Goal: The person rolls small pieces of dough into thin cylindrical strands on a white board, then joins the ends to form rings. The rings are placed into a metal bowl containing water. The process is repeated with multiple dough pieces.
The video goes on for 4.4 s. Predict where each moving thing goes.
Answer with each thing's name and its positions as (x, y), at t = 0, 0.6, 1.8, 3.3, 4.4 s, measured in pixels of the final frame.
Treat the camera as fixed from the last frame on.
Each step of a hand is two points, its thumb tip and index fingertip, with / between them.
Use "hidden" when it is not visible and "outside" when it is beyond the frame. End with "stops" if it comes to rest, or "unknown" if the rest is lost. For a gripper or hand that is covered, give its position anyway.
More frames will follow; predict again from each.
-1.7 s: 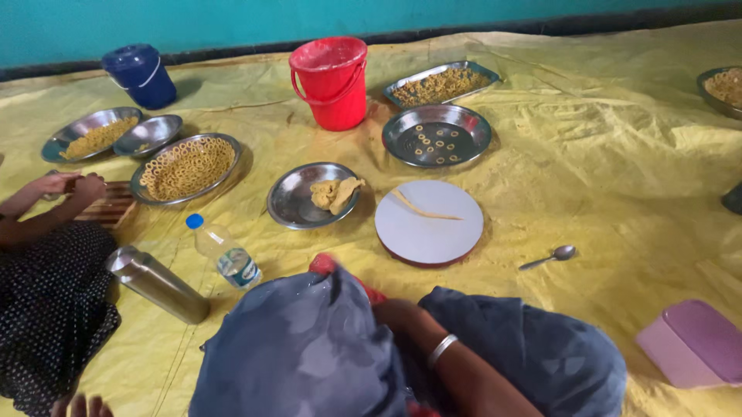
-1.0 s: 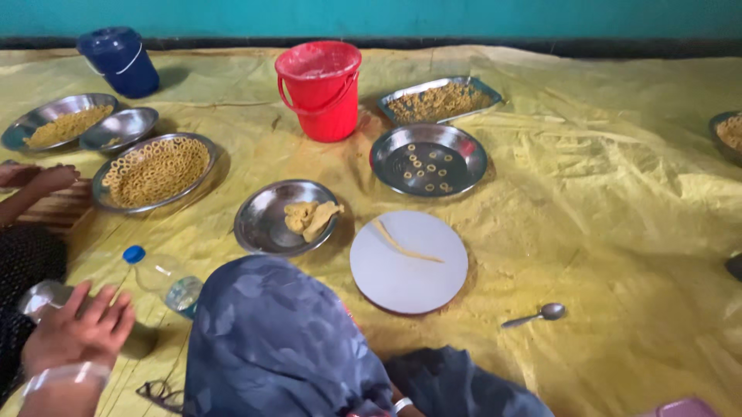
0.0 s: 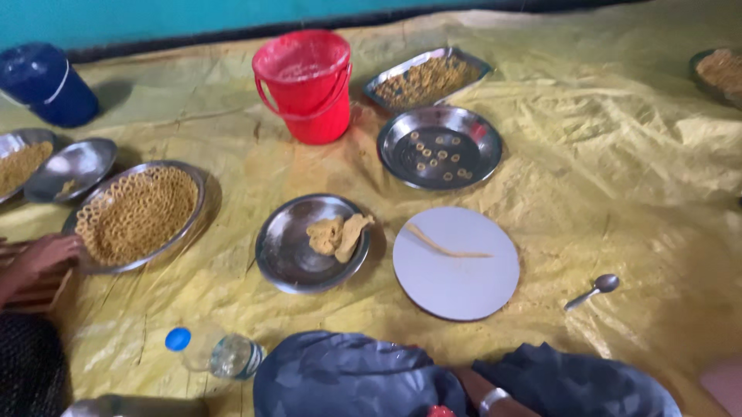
long thin dough strand: (448, 253) (448, 253) (448, 253) (415, 241) (442, 242)
left hand: (128, 374)/(155, 352) (130, 351)/(136, 349) (197, 359)/(205, 351) (387, 240)/(392, 237) (399, 236)/(401, 220)
right hand: (396, 367)/(401, 365) (412, 378)/(419, 376) (415, 374)/(422, 379) (412, 260)/(408, 246) (424, 267)/(436, 230)

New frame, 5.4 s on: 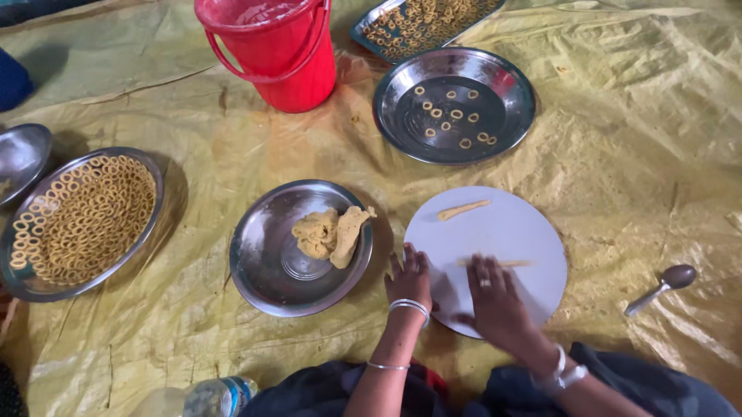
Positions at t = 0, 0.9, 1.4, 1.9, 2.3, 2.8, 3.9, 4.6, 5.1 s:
long thin dough strand: (494, 263) (494, 241) (493, 244) (489, 259) (488, 260) (481, 248) (478, 252) (481, 248) (480, 245)
left hand: (433, 305)/(418, 250) (422, 290)/(421, 243) (418, 288)/(418, 242) (425, 292)/(415, 241) stops
right hand: (457, 314)/(473, 258) (433, 275)/(452, 226) (434, 277)/(454, 233) (449, 326)/(455, 268) (442, 309)/(453, 256) (448, 295)/(472, 248) (458, 294)/(481, 251) (456, 280)/(482, 235) (441, 284)/(459, 241)

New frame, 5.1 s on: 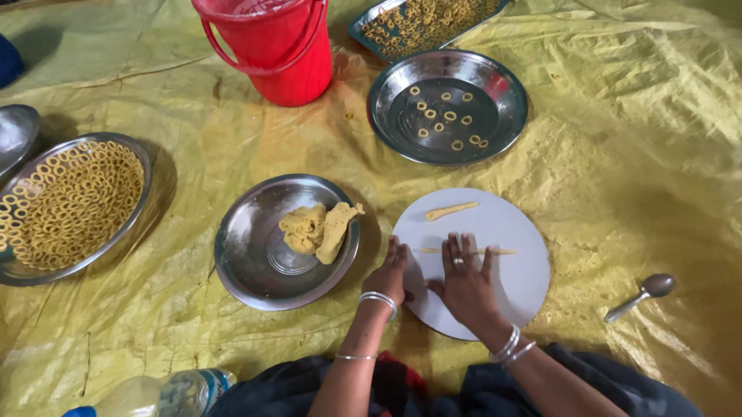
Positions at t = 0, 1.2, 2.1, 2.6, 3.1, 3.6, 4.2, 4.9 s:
long thin dough strand: (468, 251) (469, 257) (465, 276) (466, 266) (457, 265) (458, 260) stops
left hand: (407, 298)/(402, 246) (398, 281)/(398, 253) (400, 272)/(400, 262) (415, 270)/(398, 249) (410, 263)/(394, 250) (405, 267)/(393, 249) stops
right hand: (428, 289)/(448, 246) (419, 298)/(425, 251) (421, 316)/(440, 263) (420, 300)/(438, 249) (436, 310)/(466, 260) (448, 302)/(484, 257) (450, 289)/(485, 242) (451, 305)/(494, 263)

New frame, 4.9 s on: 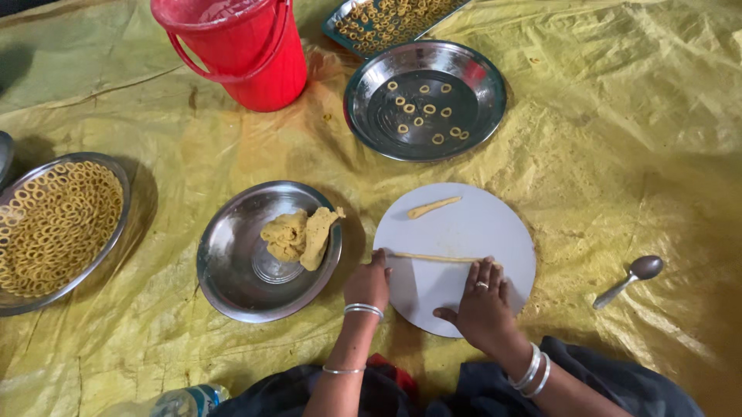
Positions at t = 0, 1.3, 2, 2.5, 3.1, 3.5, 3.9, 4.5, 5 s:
long thin dough strand: (443, 258) (434, 248) (431, 252) (428, 255) (431, 255) (440, 241) (430, 267) (426, 264) (436, 245)
left hand: (388, 269)/(379, 253) (387, 273)/(380, 260) (387, 271)/(381, 262) (415, 272)/(417, 269) (422, 253)/(423, 249) (431, 234)/(427, 222) (421, 266)/(420, 250) (417, 256)/(418, 245) (418, 266)/(418, 250)
right hand: (438, 306)/(479, 261) (425, 292)/(454, 247) (426, 300)/(455, 254) (463, 264)/(468, 237) (450, 276)/(446, 262) (452, 264)/(444, 261) (453, 261)/(444, 261) (435, 267)/(436, 259) (458, 257)/(452, 245)

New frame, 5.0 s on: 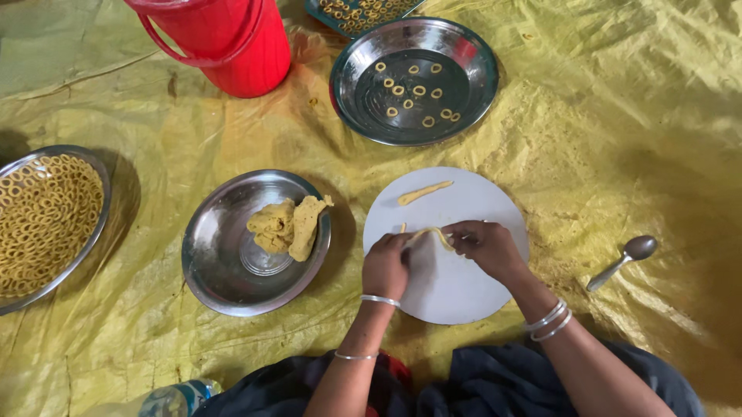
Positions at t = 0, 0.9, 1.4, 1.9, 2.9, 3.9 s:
long thin dough strand: (429, 231) (451, 230) (432, 242) (430, 243) (429, 241) (434, 238)
left hand: (410, 252)/(410, 236) (413, 251)/(418, 238) (388, 250)/(387, 237) (384, 252)/(387, 239) (381, 247)/(390, 237) (397, 254)/(394, 244)
right hand: (451, 242)/(445, 230) (494, 206)/(491, 194) (495, 243)/(486, 219) (483, 229)/(481, 225) (481, 236)/(472, 235) (498, 263)/(487, 231)

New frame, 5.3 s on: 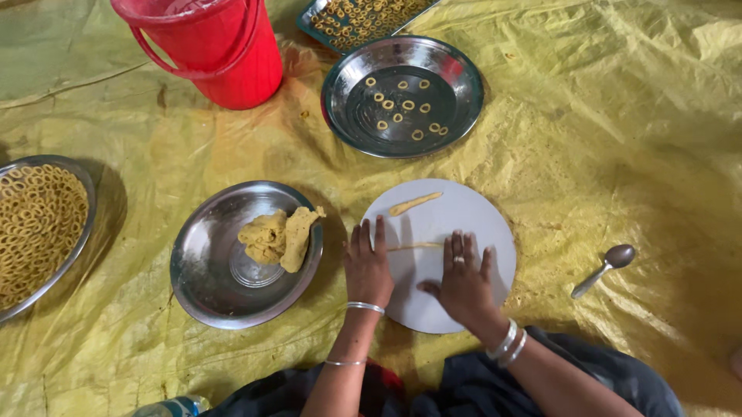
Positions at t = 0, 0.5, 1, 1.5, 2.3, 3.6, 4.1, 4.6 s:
left hand: (379, 259)/(377, 216) (378, 263)/(373, 218) (376, 262)/(372, 218) (377, 260)/(374, 222) (375, 260)/(370, 221) (376, 261)/(371, 222) (372, 262)/(362, 225) (367, 253)/(346, 219)
right hand: (422, 283)/(452, 239) (430, 281)/(458, 238) (437, 272)/(461, 227) (443, 285)/(468, 239) (417, 296)/(437, 243) (421, 290)/(441, 241) (413, 290)/(435, 240) (409, 280)/(433, 232)

